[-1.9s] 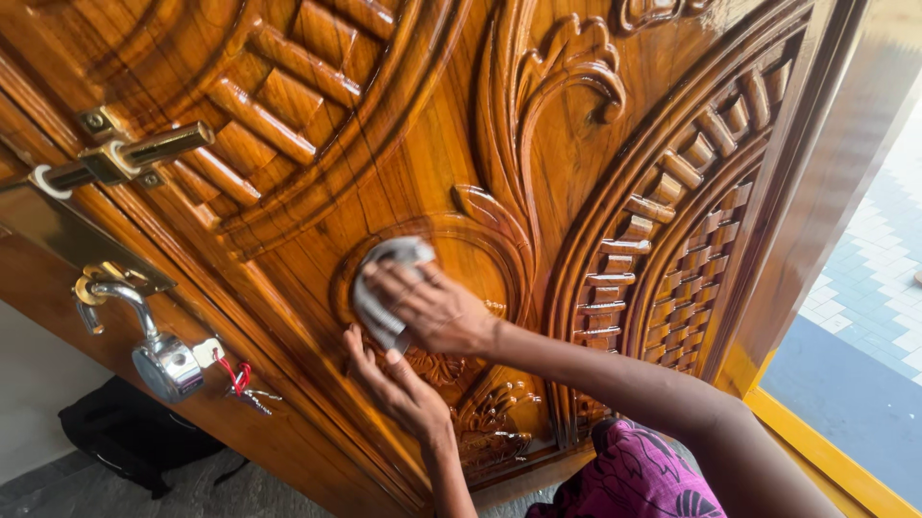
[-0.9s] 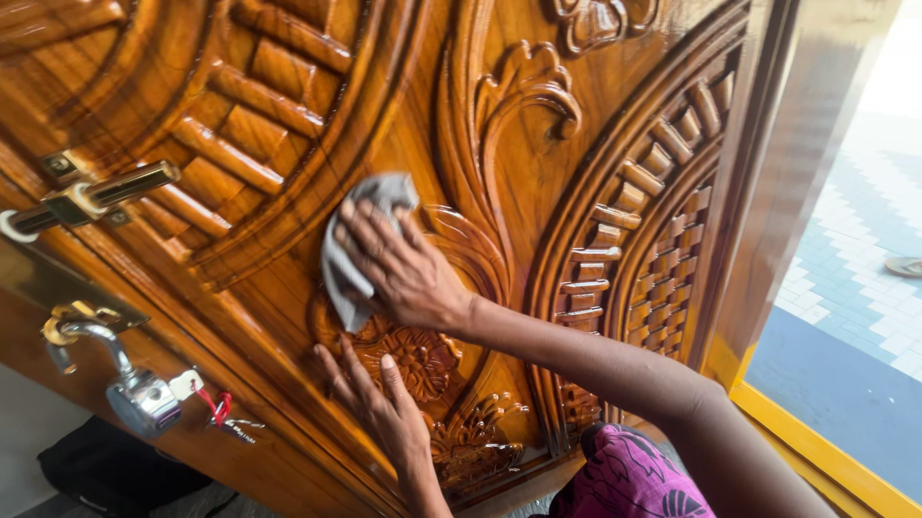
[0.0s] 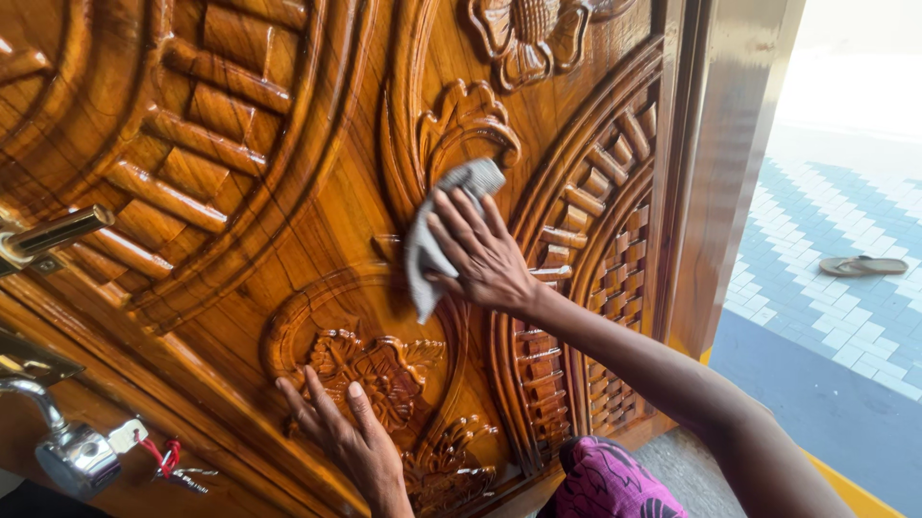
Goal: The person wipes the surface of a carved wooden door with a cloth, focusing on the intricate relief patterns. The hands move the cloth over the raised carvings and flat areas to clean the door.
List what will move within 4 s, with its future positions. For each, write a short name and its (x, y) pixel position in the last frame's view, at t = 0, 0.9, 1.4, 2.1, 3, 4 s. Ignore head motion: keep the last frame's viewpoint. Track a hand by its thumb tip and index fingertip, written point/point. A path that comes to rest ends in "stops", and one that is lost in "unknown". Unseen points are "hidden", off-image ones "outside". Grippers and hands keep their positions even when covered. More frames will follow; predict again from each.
light grey cloth: (445, 230) (484, 286) (543, 227) (531, 300) (480, 325) (447, 398)
right hand: (426, 276)/(431, 209) (471, 323)/(478, 273) (516, 260)/(551, 208) (511, 337)/(527, 292) (466, 362)/(464, 314) (465, 425)/(435, 400)

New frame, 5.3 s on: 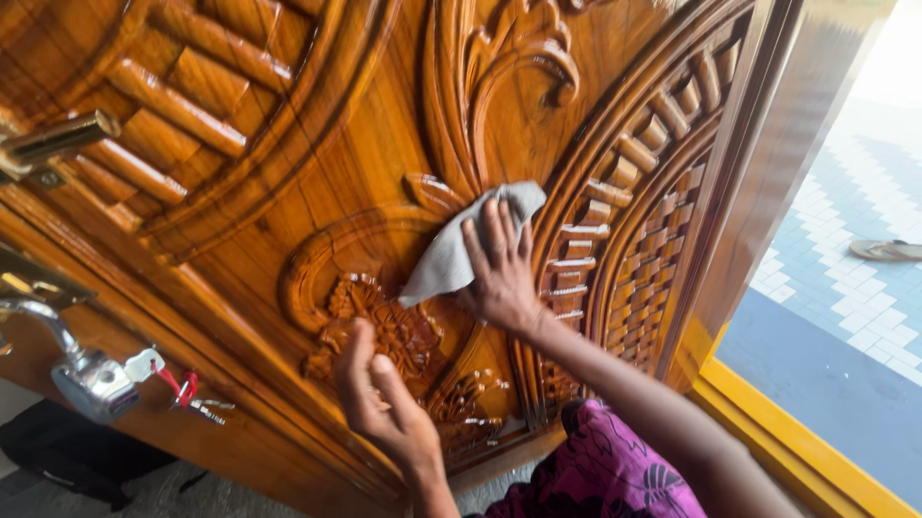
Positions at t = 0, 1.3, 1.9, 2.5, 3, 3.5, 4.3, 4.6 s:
light grey cloth: (473, 242) (527, 356) (469, 347) (534, 274) (566, 225) (559, 138) (534, 157) (603, 75)
left hand: (380, 360)/(364, 329) (549, 372)/(531, 345) (502, 351)/(463, 334) (557, 277)/(553, 243) (588, 244)/(602, 195) (602, 164)/(576, 106) (571, 181)/(548, 118) (635, 101)/(629, 33)
right hand: (458, 285)/(469, 220) (601, 219)/(589, 191) (590, 223)/(589, 194) (647, 218)/(633, 181) (670, 210)/(646, 180) (661, 215)/(640, 188) (698, 192)/(684, 168) (696, 193)/(680, 171)

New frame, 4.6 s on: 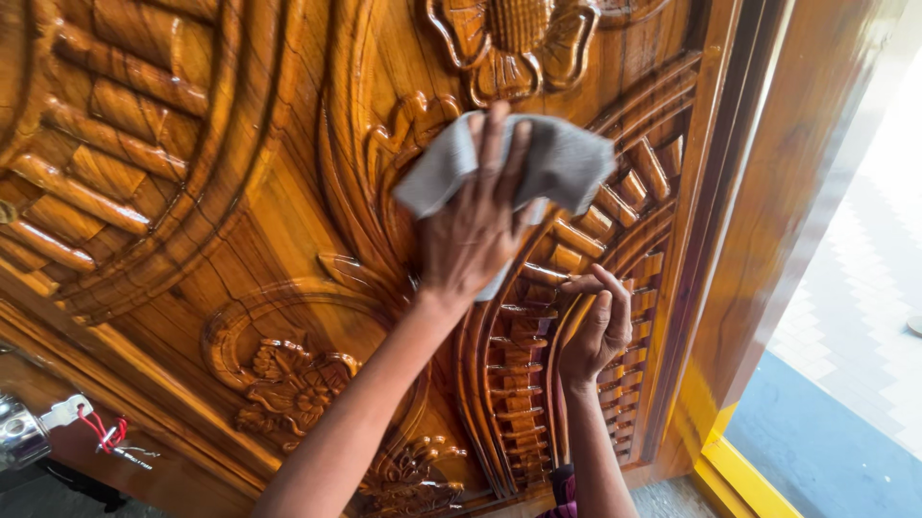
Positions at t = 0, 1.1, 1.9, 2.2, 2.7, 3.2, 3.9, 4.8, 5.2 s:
light grey cloth: (504, 168) (310, 248) (242, 304) (336, 263) (474, 301) (528, 341) (487, 304) (466, 363) (467, 296)
left hand: (544, 194)/(523, 132) (364, 246)/(296, 201) (289, 280)/(198, 266) (396, 266)/(308, 240) (498, 327)/(465, 280) (535, 373)/(536, 328) (511, 344)/(497, 302) (358, 384)/(326, 358) (359, 384)/(332, 356)
right hand: (609, 295)/(596, 268) (602, 289)/(588, 272) (598, 291)/(583, 275) (593, 291)/(578, 273) (590, 294)/(577, 279) (609, 300)/(594, 282) (493, 319)/(494, 302) (437, 388)/(436, 353) (424, 326)/(441, 281)

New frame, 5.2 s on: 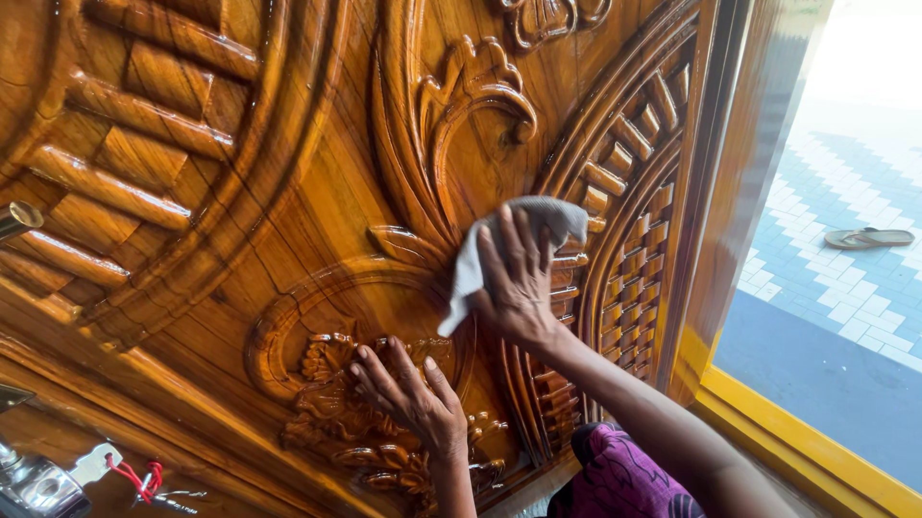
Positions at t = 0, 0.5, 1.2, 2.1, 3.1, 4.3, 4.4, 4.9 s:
light grey cloth: (511, 249) (476, 265) (408, 281) (297, 334) (508, 295) (535, 284) (546, 261) (555, 298)
left hand: (427, 359)/(392, 337) (403, 374)/(355, 364) (379, 389)/(331, 370) (352, 410)/(299, 396) (352, 404)/(304, 383) (382, 379)/(336, 360) stops
right hand: (472, 290)/(484, 239) (448, 311)/(454, 256) (385, 327)/(374, 283) (295, 386)/(248, 347) (480, 329)/(487, 276) (491, 316)/(517, 265) (498, 295)/(528, 245) (509, 316)/(567, 276)

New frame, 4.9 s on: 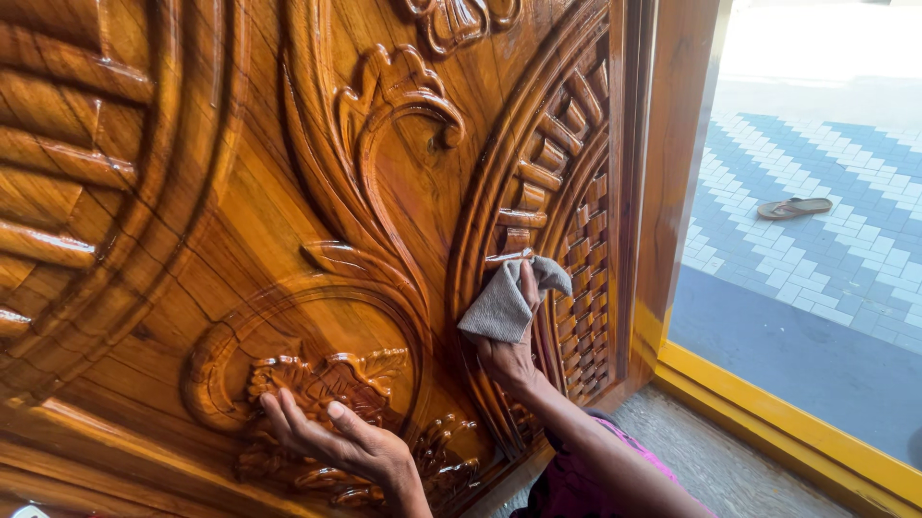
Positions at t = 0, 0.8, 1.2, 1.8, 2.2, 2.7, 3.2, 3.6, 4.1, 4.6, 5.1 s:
light grey cloth: (511, 296) (464, 287) (416, 343) (401, 316) (437, 301) (421, 405) (366, 341) (340, 380) (356, 366) (355, 372) (325, 382)
left hand: (329, 406)/(283, 390) (331, 404)/(284, 389) (328, 407)/(283, 391) (325, 412)/(278, 396) (315, 415)/(271, 397) (290, 438)/(252, 413) (263, 457)/(227, 428) (283, 481)/(247, 449) (328, 417)/(302, 388) (390, 365)/(355, 349) (384, 338)/(327, 334)
right hand: (468, 320)/(522, 273) (425, 335)/(438, 273) (402, 392)/(383, 351) (376, 367)/(366, 320) (412, 359)/(407, 293) (417, 443)/(388, 415) (362, 390)/(335, 340) (346, 426)/(308, 399) (373, 418)/(334, 373) (418, 369)/(352, 332) (487, 229)/(496, 187)

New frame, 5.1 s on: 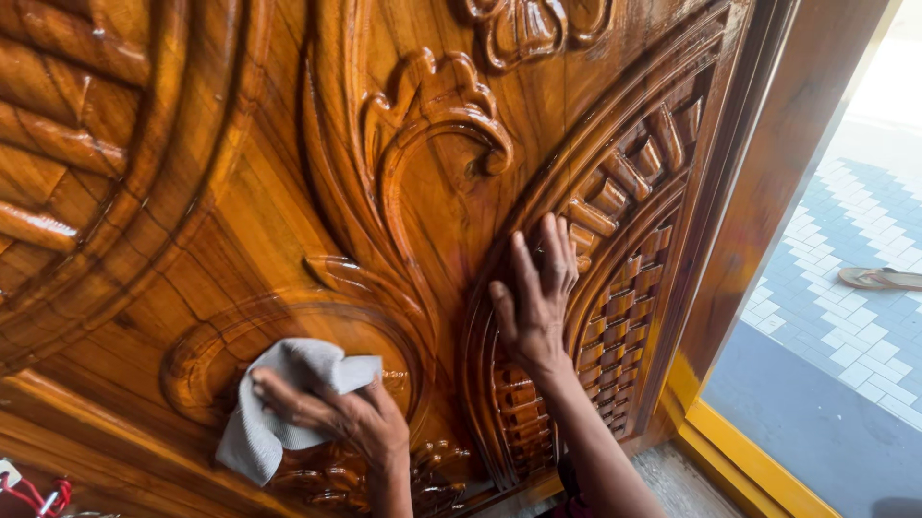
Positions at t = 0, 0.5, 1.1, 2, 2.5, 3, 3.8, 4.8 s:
light grey cloth: (292, 399) (427, 397) (385, 321) (268, 405) (294, 370) (244, 351) (277, 304) (247, 419)
left hand: (366, 362)/(306, 349) (492, 385)/(459, 351) (445, 317)/(408, 277) (337, 374)/(279, 357) (356, 360)/(300, 333) (333, 329)/(280, 302) (346, 287)/(296, 246) (316, 388)/(276, 369)
right hand: (495, 276)/(514, 231) (531, 296)/(523, 248) (536, 296)/(525, 248) (499, 273)/(505, 243) stops

